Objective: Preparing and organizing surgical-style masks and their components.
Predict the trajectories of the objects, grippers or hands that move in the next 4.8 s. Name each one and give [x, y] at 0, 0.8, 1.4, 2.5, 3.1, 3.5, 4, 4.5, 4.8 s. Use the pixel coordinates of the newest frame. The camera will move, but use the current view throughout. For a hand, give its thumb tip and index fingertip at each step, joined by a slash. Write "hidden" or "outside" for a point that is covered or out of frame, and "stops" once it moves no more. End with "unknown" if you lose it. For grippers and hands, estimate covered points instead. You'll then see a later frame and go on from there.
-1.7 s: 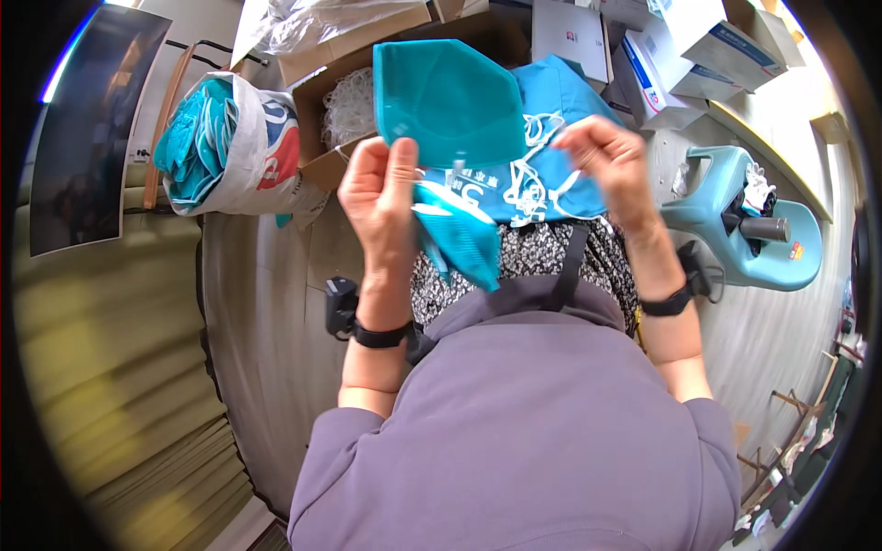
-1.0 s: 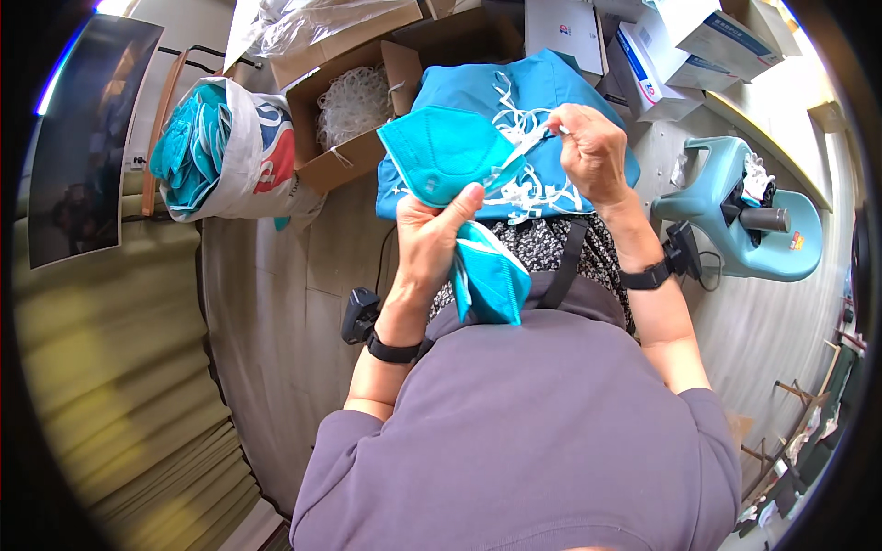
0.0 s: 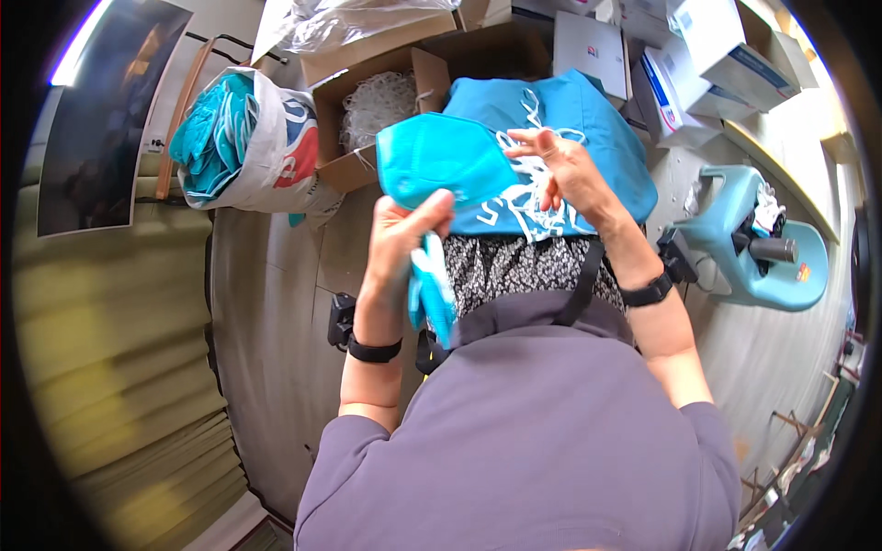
teal folded mask: [444, 161] [480, 163] hidden hidden hidden hidden hidden hidden hidden
stack of teal masks: [431, 289] [468, 125] [205, 108] hidden hidden hidden hidden hidden hidden
left hand: [443, 198]/[448, 212] [455, 135]/[454, 121] [221, 110]/[204, 113] [287, 147]/[287, 131] [270, 152]/[251, 131] [304, 138]/[304, 115] [281, 140]/[285, 124] [288, 104]/[290, 88] [525, 163]/[516, 122]
right hand: [533, 138]/[512, 151] [483, 150]/[478, 137] [305, 71]/[317, 84] [261, 132]/[277, 136] [267, 123]/[282, 133] [273, 149]/[291, 148] [312, 88]/[318, 95] [532, 106]/[540, 90] [513, 180]/[526, 141]

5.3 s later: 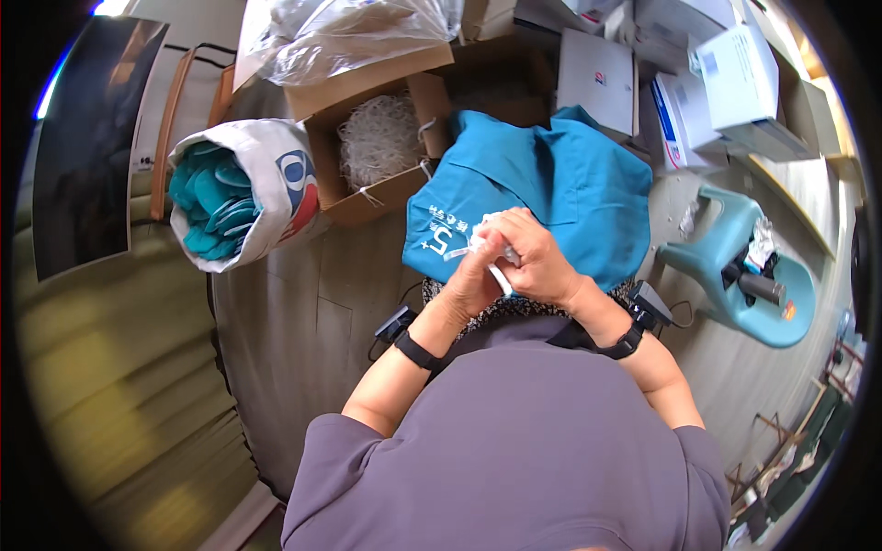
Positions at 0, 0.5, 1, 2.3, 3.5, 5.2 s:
bunch of white elastic straps: [493, 253] [346, 150] hidden hidden hidden hidden
blue printed apron: [531, 193] [531, 193] [534, 199] [524, 195] [525, 179] [547, 227]
left hand: [495, 232]/[520, 216] [343, 146]/[337, 146] [415, 192]/[413, 199] [515, 217]/[525, 197] [517, 189]/[530, 171] [450, 216]/[452, 218]
right hand: [492, 259]/[484, 231] [593, 186]/[590, 168] [651, 186]/[652, 204] [592, 248]/[578, 258] [644, 223]/[631, 233] [637, 243]/[622, 247]

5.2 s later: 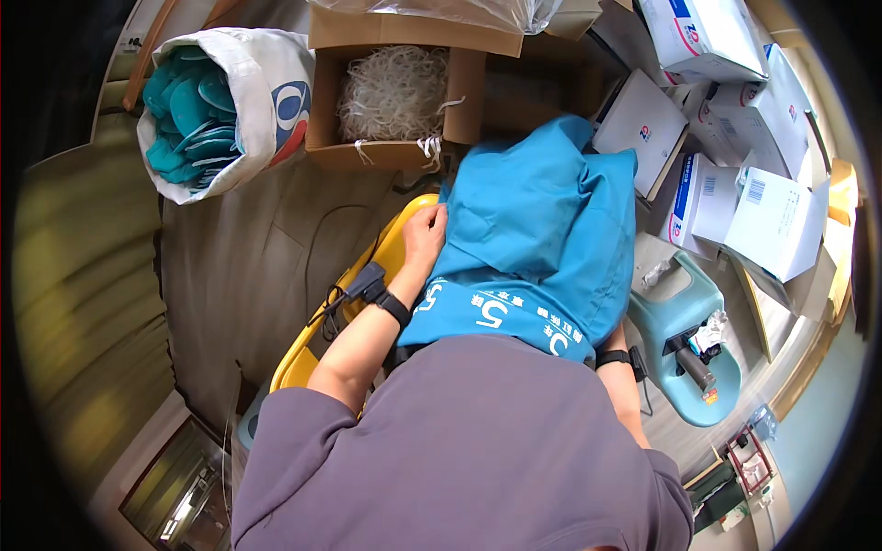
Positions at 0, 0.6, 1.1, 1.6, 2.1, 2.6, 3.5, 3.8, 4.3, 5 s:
blue printed apron: [531, 245] [514, 246] [514, 225] [515, 196] stops
bunch of white mask packets: hidden hidden hidden hidden hidden hidden [848, 276] [614, 244] [527, 214] [518, 241]
left hand: [445, 208]/[445, 208] [427, 217]/[426, 233] [414, 194]/[403, 203] [418, 181]/[419, 153] [477, 257]/[482, 252] [484, 246]/[487, 245] [504, 240]/[524, 214] [614, 300]/[633, 203] [537, 202]/[562, 180] [565, 237]/[563, 217]
right hand: [606, 293]/[590, 289] [594, 299]/[576, 296] [599, 305]/[600, 300] [655, 293]/[657, 291] [781, 240]/[788, 241] [744, 223]/[743, 223] unknown

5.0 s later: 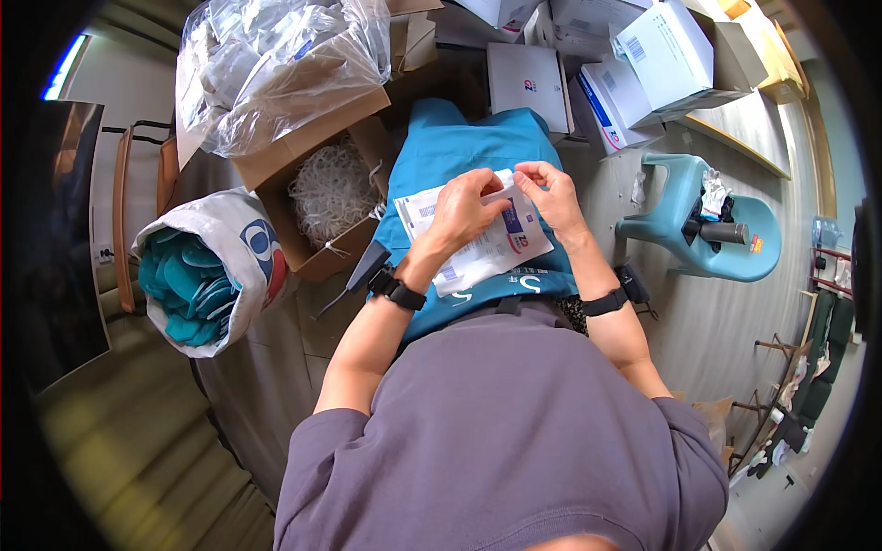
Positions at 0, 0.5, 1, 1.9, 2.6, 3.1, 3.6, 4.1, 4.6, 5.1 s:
bunch of white mask packets: [475, 234] [461, 217] [460, 208] [467, 249] [486, 248] [504, 266] [510, 259] [520, 262] [519, 257] [499, 254]
teal mask with white straps: hidden hidden [531, 185] [483, 122] stops
teal mask with white straps: hidden hidden hidden hidden [510, 192] [475, 154] stops
left hand: [507, 204]/[495, 191] [508, 222]/[509, 224] [474, 267]/[461, 272] [497, 206]/[485, 203] [423, 233]/[410, 245] [459, 193]/[451, 168] [462, 218]/[461, 205] [494, 202]/[486, 191] [496, 213]/[494, 208] [482, 300]/[476, 300]
right hand: [513, 181]/[516, 175] [496, 186]/[506, 195] [513, 187]/[521, 183] [501, 192]/[511, 199] [511, 216]/[520, 211] [533, 231]/[527, 232] [516, 205]/[517, 184] [521, 187]/[528, 184] [506, 197]/[515, 205] [521, 178]/[532, 192]

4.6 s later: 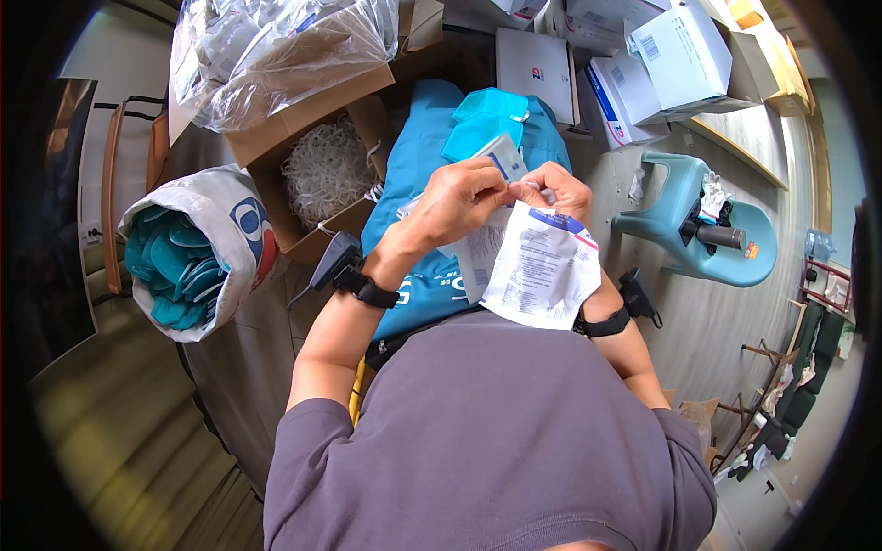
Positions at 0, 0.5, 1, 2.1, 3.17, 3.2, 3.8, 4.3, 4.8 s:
bunch of white mask packets: [524, 248] [503, 243] [509, 245] [499, 264] [518, 271] [514, 269] [537, 181] [524, 166] [434, 163]
teal mask with white straps: hidden [511, 228] [468, 202] [475, 131] [472, 175] stops
teal mask with white straps: hidden hidden hidden hidden [496, 235] [492, 230] [473, 195] stops
left hand: [502, 201]/[501, 195] [488, 291]/[482, 291] [470, 218]/[449, 206] [440, 139]/[437, 130] [459, 269]/[449, 268] [438, 264]/[431, 267] [391, 197]/[465, 171] [512, 268]/[483, 159] [432, 167]/[427, 153]
right hand: [514, 184]/[522, 193] [527, 167]/[536, 181] [521, 187]/[537, 190] [508, 216]/[503, 213] [520, 160]/[529, 170] [520, 161]/[529, 172] [565, 173]/[566, 180] [531, 166]/[530, 156] [462, 208]/[454, 189]

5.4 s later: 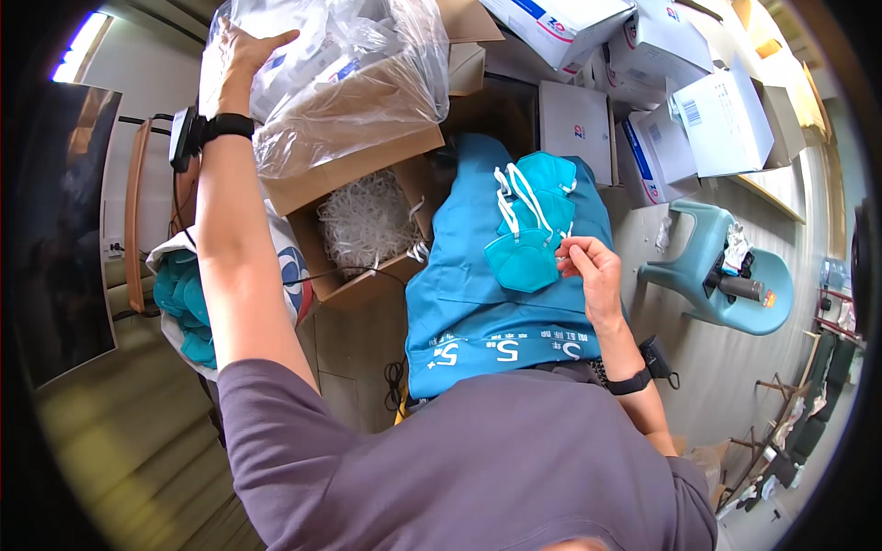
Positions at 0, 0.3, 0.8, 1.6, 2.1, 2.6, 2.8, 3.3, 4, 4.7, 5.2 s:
teal mask with white straps: [524, 259] [527, 264] [520, 298] [547, 258] [605, 199] [607, 195] [598, 196] [640, 217] [565, 267] [557, 303] [568, 337]
left hand: [275, 38]/[253, 33] [434, 112]/[432, 108] [507, 277]/[503, 265] [528, 286]/[520, 284] [562, 244]/[550, 223] [585, 259]/[577, 251] [599, 262]/[592, 252] [520, 300]/[524, 325] [551, 296]/[547, 322] [497, 342]/[482, 371] [496, 336]/[490, 361]
right hand: [574, 246]/[564, 243] [575, 243]/[573, 236] [536, 271]/[538, 265] [585, 243]/[581, 227] [627, 224]/[620, 220] [630, 223]/[621, 226] [623, 222]/[611, 232] [652, 221]/[644, 227] [555, 303]/[558, 300] [612, 272]/[617, 277] [617, 294]/[621, 299]

